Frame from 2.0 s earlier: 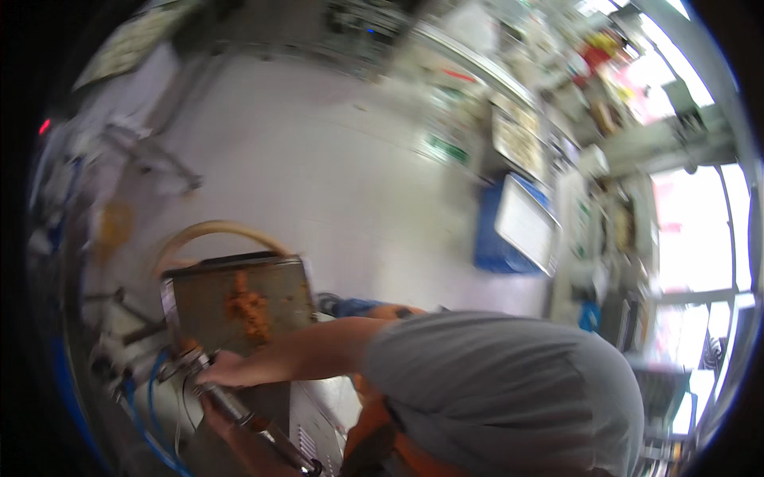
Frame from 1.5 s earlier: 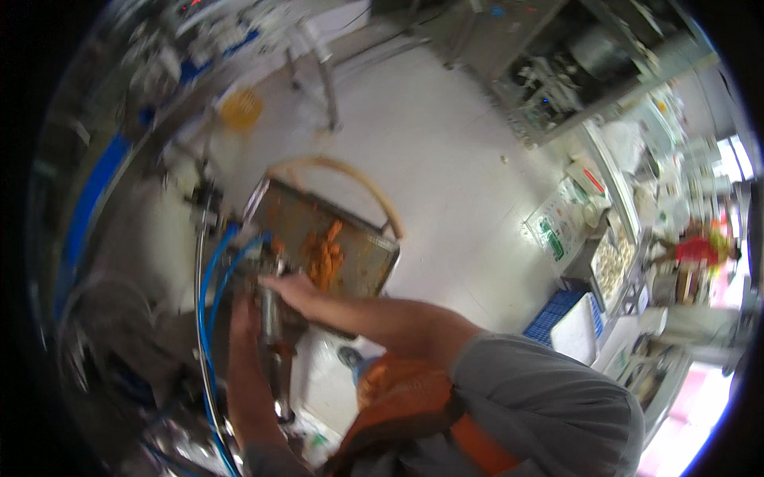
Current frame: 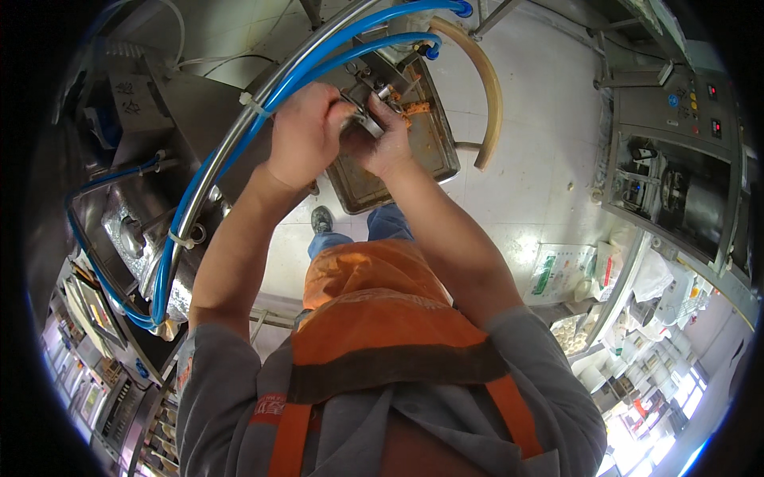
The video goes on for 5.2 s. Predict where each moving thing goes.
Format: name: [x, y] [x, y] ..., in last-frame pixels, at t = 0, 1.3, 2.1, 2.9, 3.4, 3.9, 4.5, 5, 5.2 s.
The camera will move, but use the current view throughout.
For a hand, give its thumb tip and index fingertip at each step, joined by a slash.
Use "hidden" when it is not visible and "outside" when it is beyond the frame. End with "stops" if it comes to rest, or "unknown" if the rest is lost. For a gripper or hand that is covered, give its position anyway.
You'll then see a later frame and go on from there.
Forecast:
short steel pipe fitting with clamp: [356, 126] [370, 169] [416, 214] [439, 202] [448, 208] [443, 209] [445, 211] [424, 165] [422, 162]
pale rubber gasket ring: hidden hidden hidden hidden hidden hidden hidden [354, 201] [260, 326]
left hand: [347, 107]/[340, 100] [374, 173]/[342, 138] [378, 189]/[366, 146] [406, 189]/[407, 177] [408, 190]/[409, 183] [403, 190]/[404, 183] [386, 159]/[382, 156] [331, 224]/[327, 215] [244, 345]/[245, 342]
right hand: [371, 96]/[354, 93] [385, 134]/[367, 126] [408, 180]/[389, 166] [422, 173]/[410, 155] [420, 183]/[413, 172] [414, 186]/[409, 174] [421, 191]/[418, 177] [394, 155]/[400, 157] [399, 146]/[404, 154]

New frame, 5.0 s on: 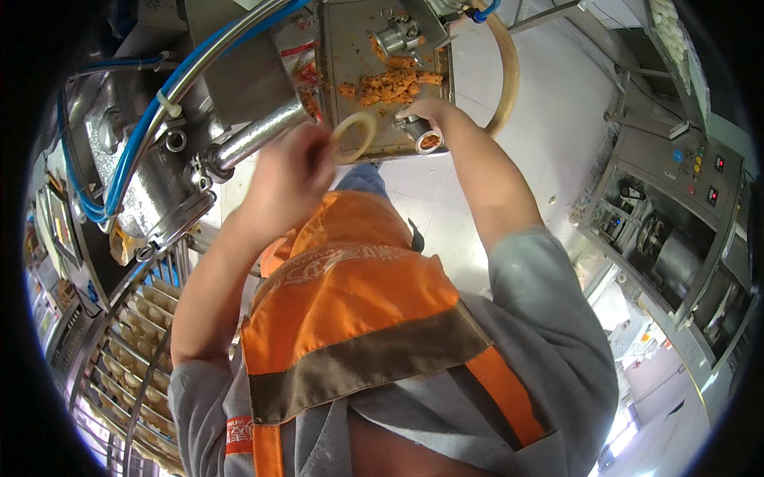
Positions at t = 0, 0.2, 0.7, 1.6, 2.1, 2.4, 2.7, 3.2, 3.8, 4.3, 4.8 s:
short steel pipe fitting with clamp: [421, 132] [420, 129] [444, 119] [422, 123] [396, 114] [390, 112] [391, 116] [384, 121] [371, 128] [372, 131] [409, 159]
pale rubber gasket ring: [352, 137] [214, 248] [83, 267] hidden hidden hidden hidden hidden hidden hidden hidden
left hand: [322, 154]/[320, 145] [197, 268]/[200, 265] [93, 266]/[97, 259] [73, 222]/[67, 213] [351, 191]/[377, 147] [359, 169]/[390, 124] [361, 161]/[391, 122] [366, 166]/[384, 129] [359, 165]/[361, 151] [350, 183]/[367, 148] [339, 205]/[336, 179]
right hand: [395, 114]/[400, 118] [402, 108]/[404, 117] [429, 96]/[428, 105] [425, 105]/[415, 103] [424, 103]/[407, 98] [416, 100]/[394, 94] [415, 100]/[400, 98] [406, 103]/[393, 99] [390, 109]/[379, 110] [385, 110]/[376, 112] [417, 147]/[414, 127]

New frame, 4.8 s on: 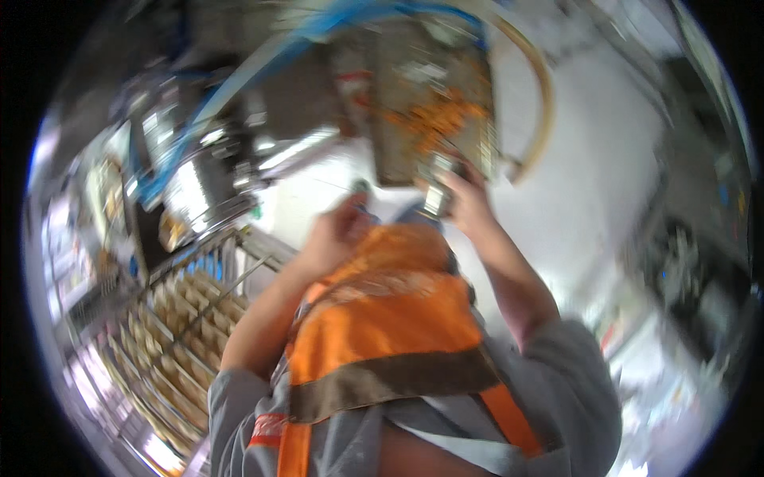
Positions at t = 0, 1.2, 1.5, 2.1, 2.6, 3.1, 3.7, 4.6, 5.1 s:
short steel pipe fitting with clamp: [439, 186] [110, 250] [97, 231] [110, 200] [116, 190] [116, 190] hidden hidden hidden
hinged steel pipe clamp: [255, 175] [255, 175] [255, 175] [255, 175] [255, 175] [255, 175] [255, 175] [270, 160] hidden
left hand: [365, 222]/[365, 198] [164, 273]/[162, 263] [156, 268]/[155, 261] [169, 226]/[169, 220] [160, 209]/[162, 203] [130, 195]/[131, 196] [133, 204]/[124, 191] [262, 151]/[263, 144] [264, 179]/[269, 169]
right hand: [444, 174]/[444, 155] [103, 267]/[100, 234] [91, 244]/[89, 222] [106, 208]/[106, 198] [96, 200]/[98, 188] [116, 249]/[120, 246] [333, 227]/[352, 222] [314, 141]/[287, 132] [310, 144]/[302, 125]

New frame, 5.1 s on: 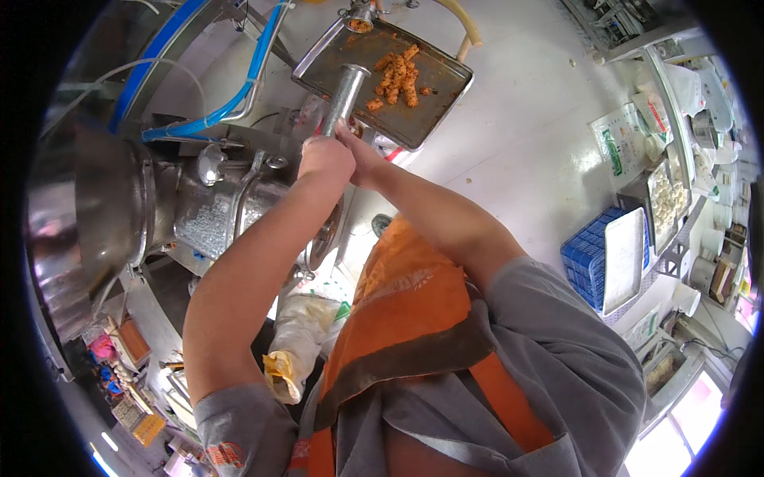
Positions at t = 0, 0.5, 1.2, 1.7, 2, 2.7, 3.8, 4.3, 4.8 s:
long steel tube: [343, 100] [343, 100] [334, 120] [334, 121] [334, 122] [336, 119] [353, 122] [376, 111] [385, 115]
hinged steel pipe clamp: hidden hidden [306, 183] [307, 186] [305, 186] [305, 179] [367, 156] [390, 157] [410, 227]
left hand: [330, 170]/[326, 164] [326, 173]/[319, 165] [325, 176]/[313, 192] [318, 188]/[312, 199] [320, 172]/[314, 194] [296, 160]/[285, 161] [371, 155]/[362, 155] [391, 167]/[388, 165] [398, 250]/[399, 244]
right hand: [341, 121]/[321, 135] [344, 121]/[309, 155] [328, 139]/[304, 157] [321, 149]/[303, 162] [317, 152]/[301, 160] [317, 148]/[304, 157] [355, 146]/[338, 142] [389, 140]/[383, 141] [371, 117]/[385, 120]

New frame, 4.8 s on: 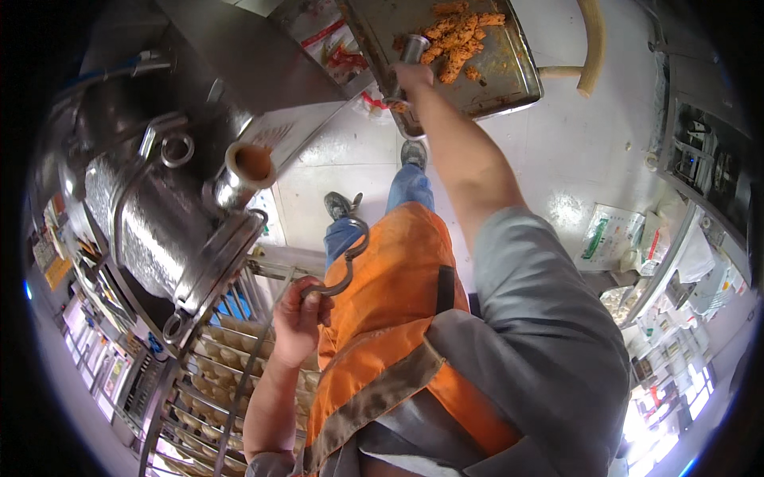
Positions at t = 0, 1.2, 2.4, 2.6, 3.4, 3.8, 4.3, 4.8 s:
long steel tube: [406, 72] [463, 78] [509, 72] [496, 79] [499, 75] [516, 75] [494, 67] [520, 103]
hinged steel pipe clamp: [346, 254] [179, 382] [90, 223] [99, 177] hidden hidden hidden hidden
left hand: [315, 293]/[320, 283] [188, 428]/[183, 416] [89, 242]/[90, 234] [101, 195]/[103, 188] [119, 385]/[107, 375] [354, 268]/[352, 242] [475, 114]/[469, 92] [433, 93]/[423, 62]
right hand: [388, 63]/[403, 74] [444, 72]/[450, 74] [503, 40]/[497, 55] [490, 48]/[487, 62] [480, 79]/[487, 84] [500, 89]/[505, 80] [491, 42]/[480, 51] [502, 113]/[513, 93]

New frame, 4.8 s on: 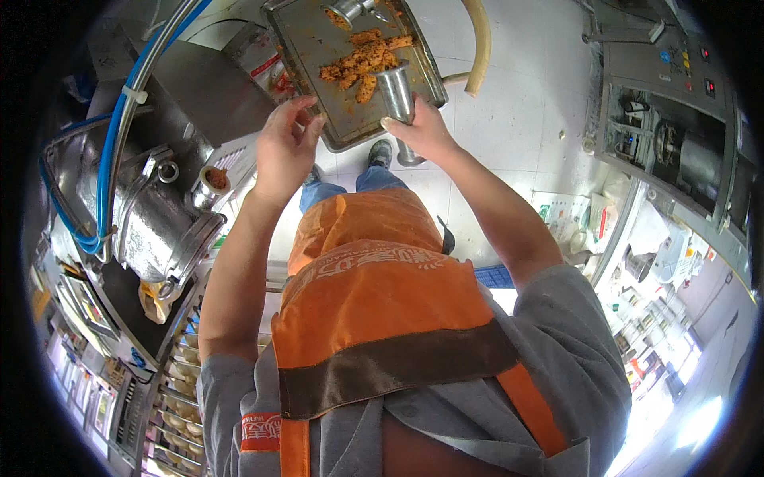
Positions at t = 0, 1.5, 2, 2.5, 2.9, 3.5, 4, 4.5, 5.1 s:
long steel tube: [402, 114] [368, 96] [360, 96] [349, 112] [346, 119] [371, 119] [362, 109] [355, 100] [377, 107]
left hand: [322, 123]/[313, 104] [348, 160]/[365, 126] [333, 155]/[353, 120] [329, 169]/[342, 142] [325, 166]/[329, 157] [307, 176]/[311, 149] [294, 215]/[291, 191] [304, 215]/[300, 190] [286, 237]/[276, 217]
right hand: [386, 125]/[399, 108] [369, 77]/[360, 83] [362, 79]/[354, 84] [345, 97]/[339, 106] [341, 105]/[332, 114] [361, 111]/[358, 118] [353, 96]/[353, 103] [359, 84]/[351, 88] [378, 86]/[368, 94]

